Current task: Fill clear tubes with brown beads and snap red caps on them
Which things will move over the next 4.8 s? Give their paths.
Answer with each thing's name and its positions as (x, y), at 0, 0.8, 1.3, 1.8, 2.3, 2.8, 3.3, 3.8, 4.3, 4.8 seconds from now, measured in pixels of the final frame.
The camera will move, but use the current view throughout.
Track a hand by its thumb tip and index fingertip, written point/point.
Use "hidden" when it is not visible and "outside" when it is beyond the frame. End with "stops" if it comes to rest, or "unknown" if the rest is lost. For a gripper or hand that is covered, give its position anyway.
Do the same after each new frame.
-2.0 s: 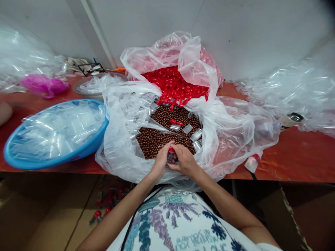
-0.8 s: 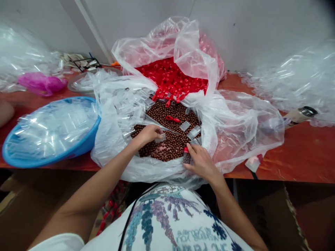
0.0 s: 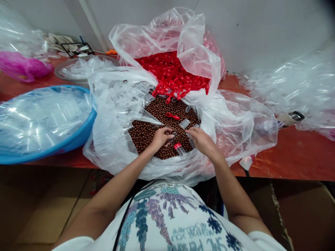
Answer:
clear plastic tube: (170, 138) (160, 137) (161, 141) (161, 143) (163, 145) (165, 146) (160, 150) (165, 152) (171, 151) (171, 152)
red snap cap: (173, 116) (168, 118) (171, 127) (167, 134) (165, 137) (165, 137) (164, 141) (166, 144) (174, 143) (170, 143)
left hand: (175, 136)/(173, 132) (161, 141)/(161, 132) (161, 145)/(162, 135) (160, 148)/(161, 137) (163, 148)/(164, 137) (163, 143)/(164, 137) (159, 136)/(166, 131) (162, 134)/(173, 135) (166, 138)/(172, 139) (177, 147)/(172, 136)
right hand: (192, 136)/(184, 132) (172, 120)/(170, 116) (172, 133)/(168, 123) (172, 140)/(167, 129) (175, 140)/(167, 134) (165, 152)/(167, 135) (170, 153)/(175, 139) (163, 161)/(169, 139) (171, 159)/(176, 141) (171, 162)/(175, 141)

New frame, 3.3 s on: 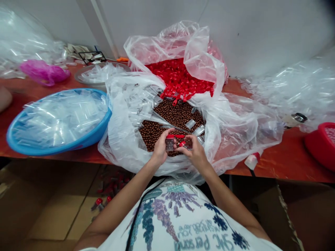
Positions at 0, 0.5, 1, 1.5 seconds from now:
clear plastic tube: (170, 145) (174, 147) (179, 146) (180, 147)
red snap cap: (174, 137) (176, 139) (182, 139) (179, 140)
left hand: (169, 132)/(175, 129) (172, 131)/(181, 132) (175, 135)/(180, 137) (186, 144)/(180, 134)
right hand: (178, 148)/(183, 136) (173, 156)/(178, 135) (180, 154)/(184, 138) (179, 158)/(183, 138)

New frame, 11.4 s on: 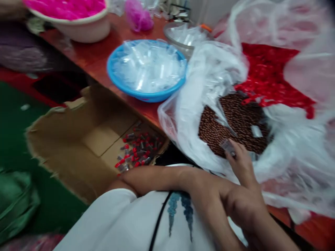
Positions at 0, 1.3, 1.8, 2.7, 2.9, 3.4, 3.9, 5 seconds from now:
clear plastic tube: (228, 148) (232, 138) (230, 137) (225, 141) (227, 139) (237, 135) (241, 126) (240, 128)
right hand: (227, 152)/(228, 140) (228, 145)/(232, 132) (269, 141)/(290, 128) (228, 145)/(223, 139) (226, 143)/(226, 135) (231, 139)/(239, 127) (254, 127)/(254, 118) (264, 118)/(253, 117)

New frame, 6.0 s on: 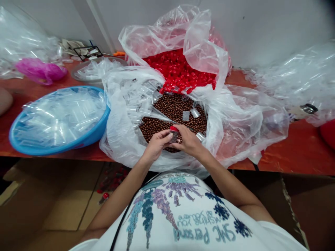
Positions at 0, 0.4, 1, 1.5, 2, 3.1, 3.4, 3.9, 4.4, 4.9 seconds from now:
clear plastic tube: (174, 137) (172, 143) (172, 143) (172, 144) (172, 148) (192, 148) stops
red snap cap: (174, 129) (173, 136) (172, 136) (174, 133) (172, 141) (190, 143) stops
clear plastic tube: (186, 116) (186, 116) (186, 116) (186, 116) (186, 116) (180, 115) (182, 109) (177, 108) (173, 106) (175, 114)
left hand: (173, 134)/(176, 130) (172, 130)/(176, 137) (170, 131)/(175, 129) (169, 129)/(177, 130) (173, 134)/(178, 131) (181, 116)/(176, 112) (184, 112)/(177, 108) (178, 111)/(177, 108) (174, 110)/(175, 106) (176, 118)/(175, 113)
right hand: (171, 145)/(172, 126) (170, 149)/(171, 135) (171, 151)/(170, 135) (177, 143)/(176, 130) (171, 155)/(172, 138) (193, 143)/(188, 133) (200, 137)/(193, 129) (197, 120)/(188, 114) (193, 93)/(187, 88) (188, 96)/(183, 93)

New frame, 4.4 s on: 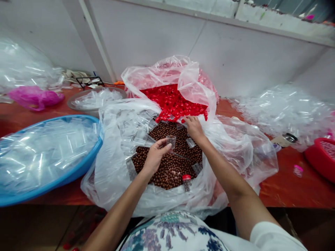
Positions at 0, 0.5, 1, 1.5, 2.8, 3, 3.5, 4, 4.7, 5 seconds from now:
clear plastic tube: (171, 142) (172, 150) (175, 162) (176, 167) (175, 170) (174, 170) (174, 179) (169, 183) (174, 190) (174, 192)
red snap cap: (183, 121) (182, 129) (181, 147) (177, 159) (178, 162) (176, 162) (175, 167) (173, 170) (173, 176) (173, 179)
left hand: (171, 145)/(171, 139) (173, 153)/(172, 146) (175, 165)/(175, 155) (176, 170)/(175, 159) (175, 172)/(174, 161) (174, 173)/(174, 162) (172, 167)/(177, 166) (167, 165)/(173, 159) (173, 167)/(179, 163) (171, 172)/(178, 167)
right hand: (188, 124)/(183, 119) (184, 131)/(180, 126) (183, 151)/(180, 141) (180, 163)/(176, 157) (182, 167)/(176, 159) (181, 168)/(175, 160) (172, 184)/(173, 164) (177, 186)/(184, 162) (172, 194)/(172, 171) (173, 196)/(172, 176)

